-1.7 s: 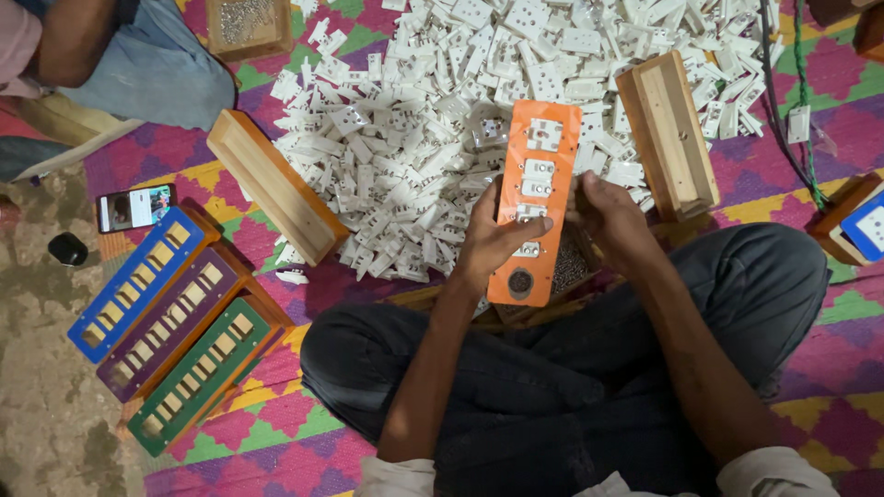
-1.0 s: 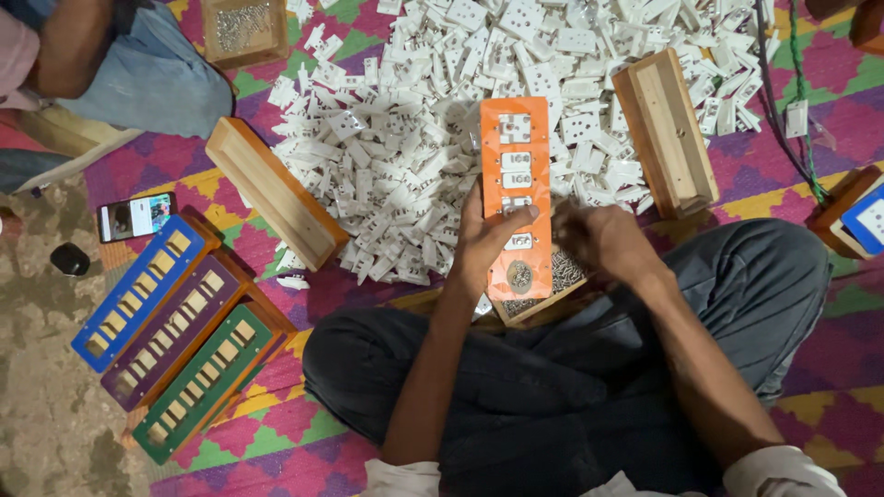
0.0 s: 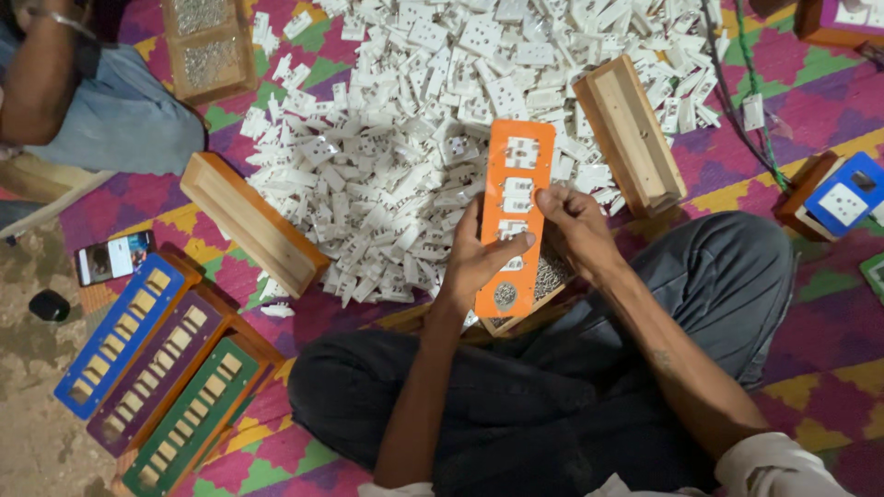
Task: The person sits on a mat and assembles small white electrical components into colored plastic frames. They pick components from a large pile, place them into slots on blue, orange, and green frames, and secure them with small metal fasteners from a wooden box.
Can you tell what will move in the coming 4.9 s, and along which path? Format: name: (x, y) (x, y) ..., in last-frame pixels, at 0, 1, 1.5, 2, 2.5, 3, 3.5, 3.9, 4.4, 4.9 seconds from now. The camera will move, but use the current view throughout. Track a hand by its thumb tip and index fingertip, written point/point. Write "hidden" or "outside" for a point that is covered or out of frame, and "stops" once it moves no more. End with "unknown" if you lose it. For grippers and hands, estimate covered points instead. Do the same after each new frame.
orange switchboard faceplate: (515, 218) (468, 208) (469, 209) (499, 217) (501, 224) (505, 215) (500, 224) (499, 221) (492, 221) (491, 225)
left hand: (528, 237)/(512, 197) (485, 214)/(463, 187) (487, 215)/(466, 189) (515, 234)/(497, 196) (513, 235)/(499, 201) (517, 235)/(500, 198) (515, 234)/(500, 197) (514, 231)/(501, 197) (510, 228)/(492, 192) (509, 234)/(467, 182)
right hand: (545, 194)/(528, 197) (517, 279)/(503, 273) (513, 267)/(499, 253) (522, 210)/(516, 201) (518, 209)/(521, 201) (528, 209)/(521, 201) (521, 210)/(522, 196) (516, 218)/(529, 204) (512, 221)/(517, 200) (519, 217)/(523, 201)

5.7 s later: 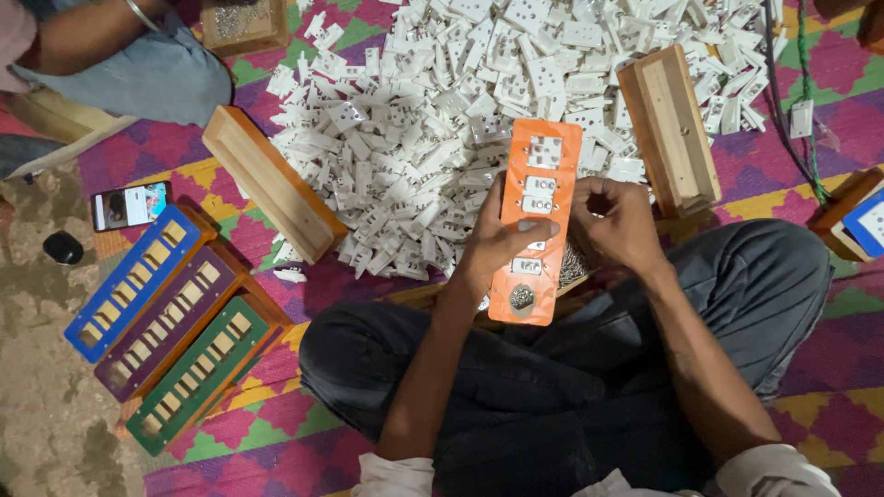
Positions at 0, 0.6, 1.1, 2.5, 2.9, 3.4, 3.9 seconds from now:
orange switchboard faceplate: (535, 221) (542, 219) (533, 216) (524, 225) (522, 225) (523, 228) (516, 228)
left hand: (554, 228)/(537, 177) (557, 233)/(547, 178) (551, 228)/(543, 185) (542, 232)/(527, 197) (545, 226)/(530, 185) (537, 226)/(519, 191) (536, 221)/(527, 186)
right hand: (571, 206)/(566, 201) (586, 178)/(570, 174) (575, 180)/(558, 201) (555, 200)/(551, 195) (549, 198)/(549, 186) (545, 199)/(546, 183) (540, 210)/(551, 199)

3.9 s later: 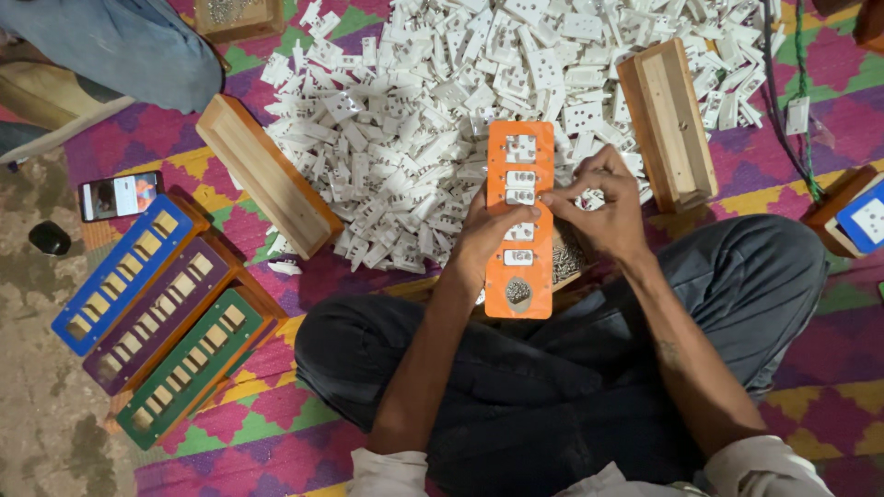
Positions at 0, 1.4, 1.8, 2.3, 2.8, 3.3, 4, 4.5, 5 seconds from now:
orange switchboard faceplate: (519, 218) (535, 221) (536, 225) (484, 201) (501, 209) (531, 221) (527, 222) (666, 116) (698, 104)
left hand: (540, 211)/(531, 176) (548, 221)/(544, 171) (558, 226)/(554, 169) (493, 187)/(469, 141) (507, 197)/(490, 157) (534, 217)/(530, 165) (535, 210)/(530, 172) (495, 152)/(479, 134) (498, 161)/(493, 155)
right hand: (544, 200)/(556, 190) (580, 180)/(577, 171) (581, 164)/(576, 149) (529, 278)/(522, 266) (526, 231)/(532, 208) (570, 171)/(564, 163) (555, 177)/(565, 166) (679, 124)/(681, 94) (652, 155)/(731, 88)

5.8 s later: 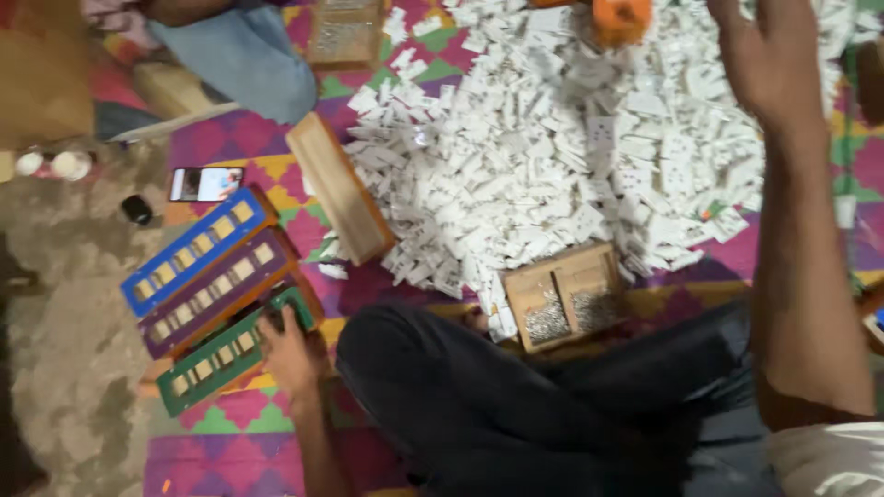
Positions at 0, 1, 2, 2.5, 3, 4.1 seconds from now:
green switchboard faceplate: (232, 352) (650, 211) (724, 203) (768, 173) (514, 141) (519, 155)
orange-sided wooden box: (249, 364) (640, 183) (727, 213) (734, 185) stops
left hand: (313, 330)/(288, 305) (644, 332)/(659, 323) (600, 328)/(632, 313) (616, 305)/(627, 286) (495, 208)/(501, 193) (559, 234)/(547, 198)

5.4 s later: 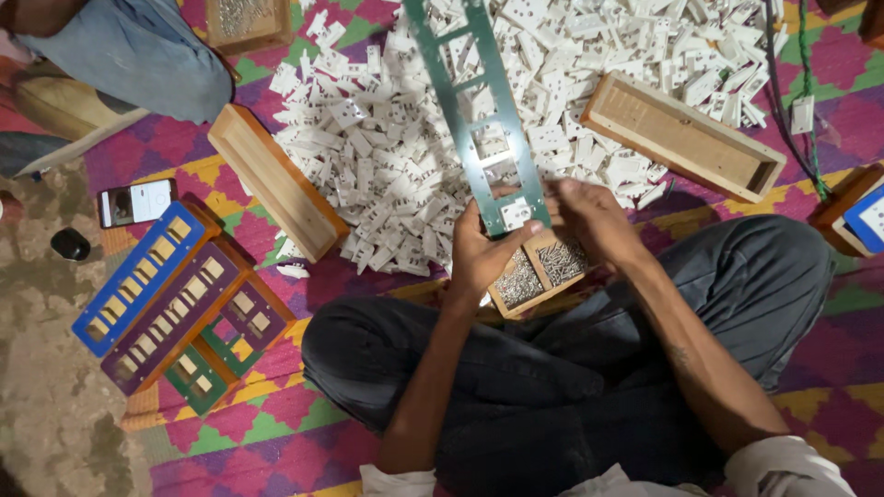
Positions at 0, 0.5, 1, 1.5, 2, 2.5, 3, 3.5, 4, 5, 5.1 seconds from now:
green switchboard faceplate: (477, 108) (448, 108) (490, 117) (475, 123) (466, 120) (445, 121) (468, 132) (548, 144) (482, 130) (495, 148) (486, 144)
white socket module: (515, 213) (484, 204) (502, 214) (495, 203) (492, 203) (483, 208) (496, 231) (499, 236) (503, 242) (509, 253) (506, 248)
white switch module: hidden hidden hidden hidden hidden hidden hidden (527, 215) (492, 212) (501, 221) (496, 215)
left hand: (535, 225)/(517, 195) (506, 213)/(486, 181) (517, 226)/(503, 186) (510, 220)/(499, 195) (509, 216)/(496, 190) (504, 221)/(480, 189) (506, 208)/(482, 184) (547, 236)/(526, 194) (517, 219)/(501, 197) (521, 231)/(498, 208) (516, 228)/(492, 205)
right hand: (560, 193)/(540, 199) (518, 286)/(505, 277) (532, 218)/(526, 211) (515, 240)/(519, 209) (516, 233)/(519, 208) (543, 218)/(548, 206) (596, 199)/(599, 181) (547, 204)/(531, 196) (607, 211)/(605, 190) (596, 189)/(592, 187) (575, 233)/(574, 232)

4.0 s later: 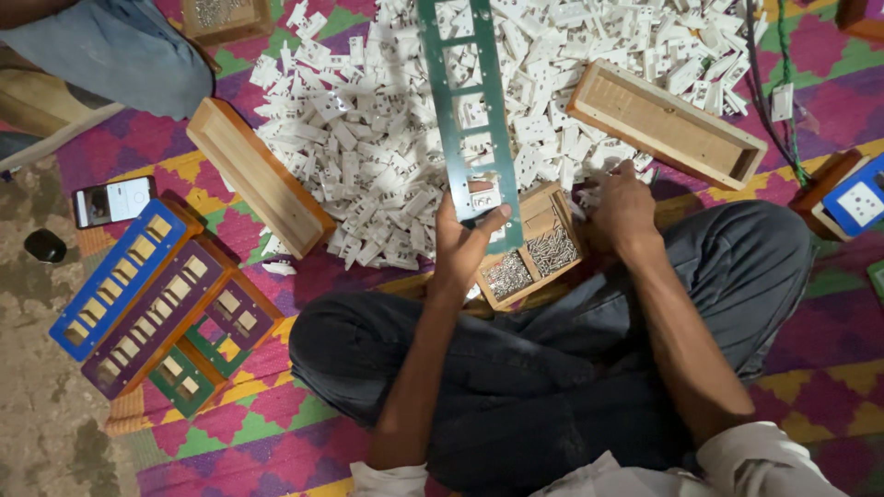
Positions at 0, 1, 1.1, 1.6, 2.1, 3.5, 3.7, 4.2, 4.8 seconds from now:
green switchboard faceplate: (470, 117) (483, 136) (474, 132) (480, 136) (507, 139) (527, 138) (530, 134) (521, 138) (464, 136)
white socket module: (493, 232) (500, 243) (496, 238) (502, 241) (512, 250) hidden hidden hidden (495, 234)
white switch module: (482, 202) (491, 211) (486, 205) (491, 210) (507, 217) (512, 216) (513, 215) (509, 215) (481, 202)
left hand: (507, 209)/(490, 186) (512, 220)/(487, 197) (506, 217)/(482, 194) (514, 222)/(489, 197) (525, 230)/(505, 204) (533, 225)/(526, 201) (532, 223)/(524, 201) (531, 225)/(525, 202) (499, 211)/(488, 188)
right hand: (598, 198)/(596, 176) (586, 176)/(583, 173) (566, 220)/(565, 219) (554, 239)/(553, 225) (534, 222)/(527, 211) (538, 205)/(520, 211) (539, 199)/(522, 205) (538, 204)/(527, 200) (522, 281)/(509, 270)

